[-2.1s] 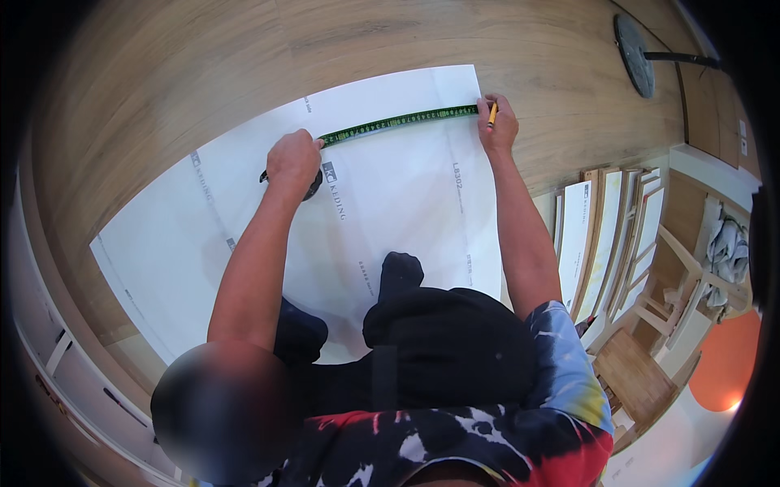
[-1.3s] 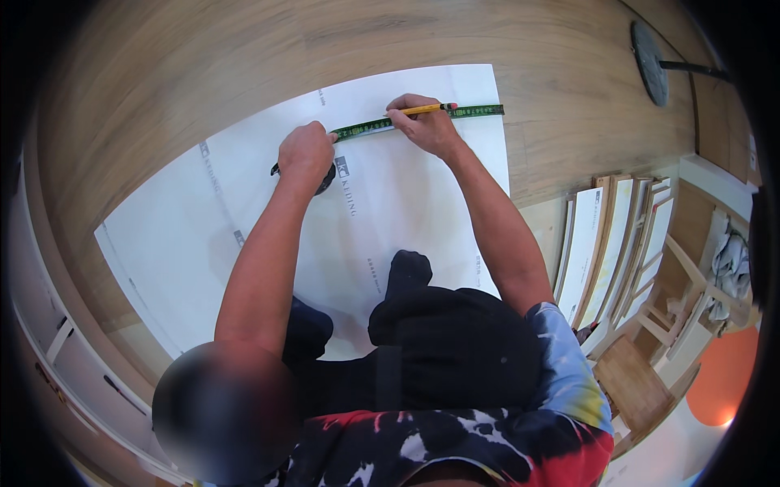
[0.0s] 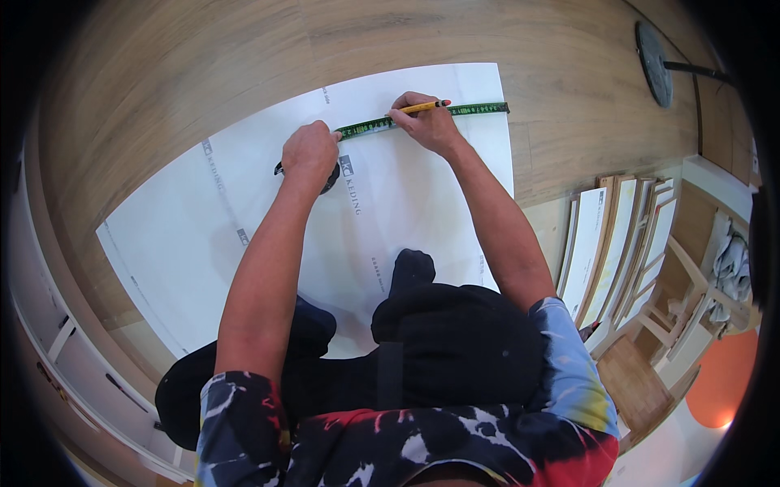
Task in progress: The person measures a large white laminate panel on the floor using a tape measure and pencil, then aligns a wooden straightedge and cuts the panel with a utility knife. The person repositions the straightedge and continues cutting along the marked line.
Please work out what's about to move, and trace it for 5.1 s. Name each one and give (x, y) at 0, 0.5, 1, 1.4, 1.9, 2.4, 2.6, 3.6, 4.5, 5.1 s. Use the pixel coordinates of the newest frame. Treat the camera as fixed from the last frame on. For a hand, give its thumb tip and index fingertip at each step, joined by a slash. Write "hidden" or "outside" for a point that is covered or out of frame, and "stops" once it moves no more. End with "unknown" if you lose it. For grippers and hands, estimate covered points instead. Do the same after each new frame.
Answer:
black tape measure with green blade: (330, 175) (329, 176) (330, 176) (328, 179) (312, 333) outside outside outside (406, 420) (405, 415)
yellow pencil: (420, 107) (420, 108) (420, 109) (528, 138) (508, 466) outside outside outside (433, 472) (455, 465)
left hand: (338, 136)/(322, 145) (337, 136)/(321, 145) (336, 137)/(320, 146) (341, 139)/(325, 150) (332, 266)/(316, 278) (367, 486)/(348, 483) outside outside (421, 405)/(411, 407) (414, 403)/(408, 402)
right hand: (394, 115)/(397, 114) (393, 115)/(397, 117) (392, 116)/(397, 117) (514, 118)/(504, 109) (490, 441)/(505, 432) outside outside outside (430, 468)/(427, 464) (449, 462)/(448, 457)

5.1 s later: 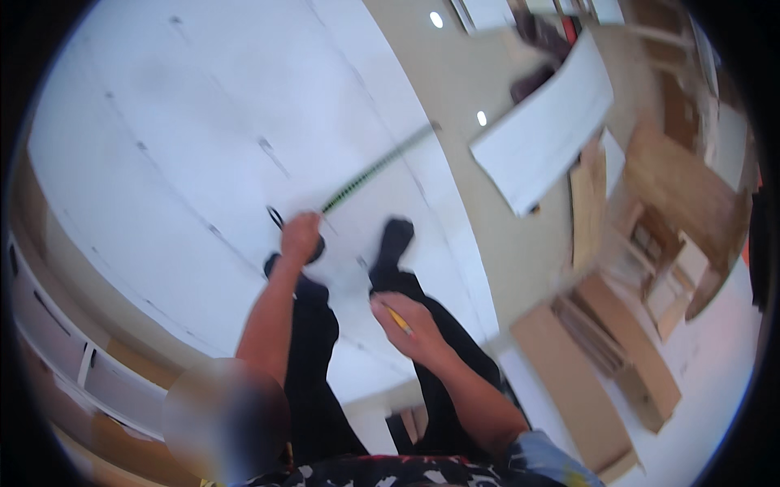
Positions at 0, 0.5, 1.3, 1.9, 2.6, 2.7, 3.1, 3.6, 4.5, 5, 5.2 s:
black tape measure with green blade: (313, 247) (311, 225) (309, 222) (306, 225) (313, 229) stops
yellow pencil: (399, 319) (489, 273) (373, 152) (361, 164) (446, 131) (446, 132) (424, 152) (369, 169) stops
left hand: (317, 217)/(314, 223) (312, 195)/(305, 203) (307, 191)/(300, 201) (306, 193)/(298, 203) (313, 198)/(302, 209) stops
right hand: (376, 308)/(377, 300) (466, 261)/(433, 241) (352, 161)/(354, 159) (342, 166)/(343, 162) (434, 125)/(441, 114) (434, 125)/(440, 115) (406, 134)/(408, 124) (351, 176)/(351, 174) stops

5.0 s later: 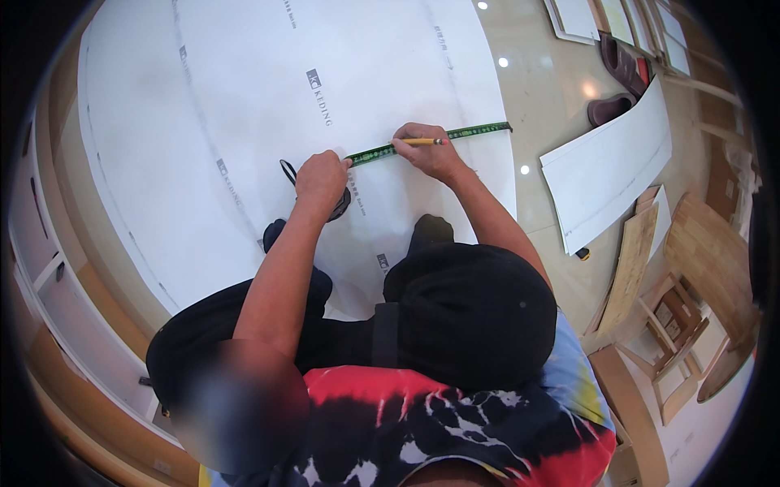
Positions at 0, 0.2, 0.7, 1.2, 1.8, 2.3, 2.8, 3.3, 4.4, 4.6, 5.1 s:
black tape measure with green blade: (340, 201) (340, 201) (333, 202) (468, 223) (562, 231) (552, 298) (578, 293) (581, 300) (583, 294) stops
yellow pencil: (418, 141) (417, 140) (470, 161) (487, 232) (560, 244) (548, 302) (576, 293) (579, 299) (581, 292) stops
left hand: (349, 163)/(333, 173) (349, 163)/(332, 173) (351, 166)/(333, 177) (489, 191)/(484, 203) (573, 218)/(562, 223) (593, 258)/(593, 252) (591, 225)/(598, 225) stops
right hand: (398, 143)/(398, 144) (398, 145)/(399, 145) (447, 134)/(441, 128) (478, 220)/(483, 200) (567, 239)/(568, 224) (556, 297)/(555, 296) (580, 287)/(577, 291) (584, 295)/(582, 298) (586, 289)/(583, 293) stops

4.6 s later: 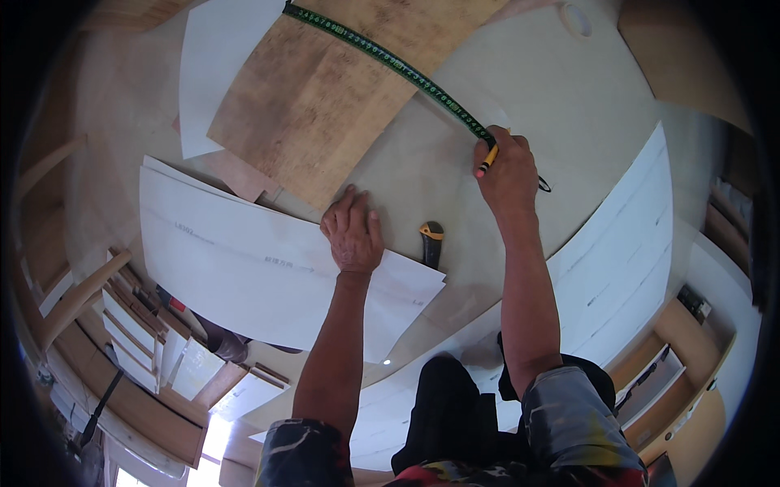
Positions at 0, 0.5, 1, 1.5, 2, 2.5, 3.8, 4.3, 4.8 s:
black tape measure with green blade: (492, 141) (491, 142) (516, 148) (515, 144) (533, 143) (521, 121) (559, 188) (624, 276) (612, 291)
yellow pencil: (490, 156) (490, 159) (512, 170) (521, 168) (539, 142) (518, 125) (557, 175) (623, 269) (628, 239)
left hand: (373, 213)/(364, 195) (376, 214)/(364, 195) (366, 211)/(362, 193) (377, 209)/(370, 196) (381, 200)/(373, 190) (504, 314)/(487, 326) (529, 297)/(511, 306) (606, 283)/(603, 271) (596, 301)/(599, 291)
right hand: (480, 150)/(491, 135) (479, 149)/(489, 134) (506, 152)/(514, 139) (510, 158)/(515, 138) (521, 135)/(527, 118) (506, 123)/(510, 107) (545, 194)/(536, 181) (615, 282)/(605, 275) (621, 253)/(614, 248)

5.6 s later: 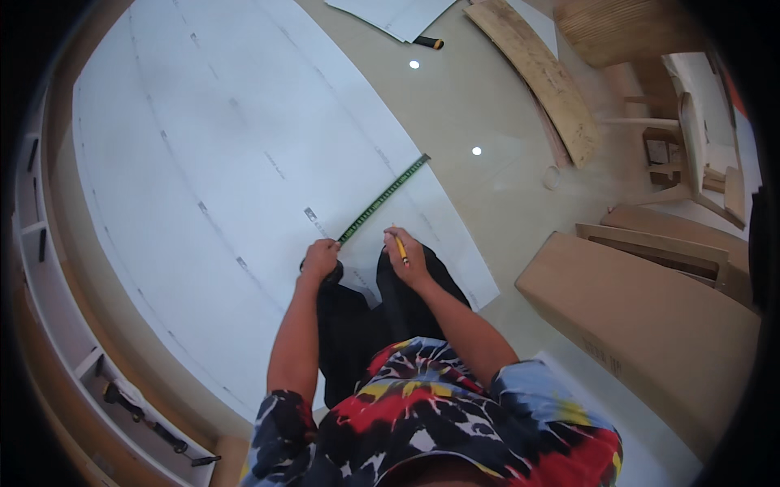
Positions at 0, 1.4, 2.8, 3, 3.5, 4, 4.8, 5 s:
black tape measure with green blade: (331, 269) (325, 251) (325, 252) (326, 251) (320, 254) (339, 297) (373, 331) (401, 331)
yellow pencil: (401, 248) (366, 188) (364, 188) (366, 188) (366, 186) (509, 245) (493, 286) (497, 298)
left hand: (339, 243)/(338, 246) (321, 223)/(318, 231) (322, 223)/(318, 230) (322, 223)/(318, 230) (321, 225)/(317, 231) (348, 272)/(345, 275) (368, 303)/(365, 301) (399, 304)/(395, 305)
right hand: (389, 237)/(389, 235) (349, 194)/(352, 194) (349, 194)/(352, 194) (349, 194)/(352, 194) (349, 187)/(351, 189) (501, 233)/(498, 230) (489, 277)/(489, 267) (486, 285)/(486, 275)

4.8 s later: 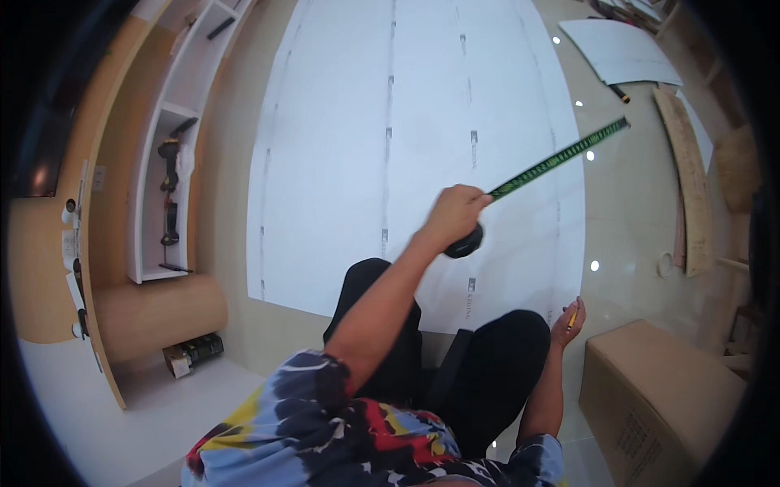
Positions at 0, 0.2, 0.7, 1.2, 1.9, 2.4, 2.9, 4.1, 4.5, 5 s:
black tape measure with green blade: (464, 240) (471, 295) (445, 325) (446, 337) (450, 335) (449, 337) (449, 338) (451, 343) stops
yellow pencil: (573, 319) (568, 336) (572, 350) (557, 333) (533, 317) (535, 316) (530, 318) (525, 321) stops
left hand: (483, 201)/(478, 206) (489, 264)/(482, 267) (469, 309)/(462, 310) (467, 317)/(461, 316) stops
right hand: (576, 304)/(579, 298) (567, 314)/(570, 308) (576, 334)/(577, 328) (552, 315)/(550, 309) (518, 310)/(520, 311) (518, 310)/(521, 310) (513, 310)/(516, 311) (507, 316)/(510, 316) stops

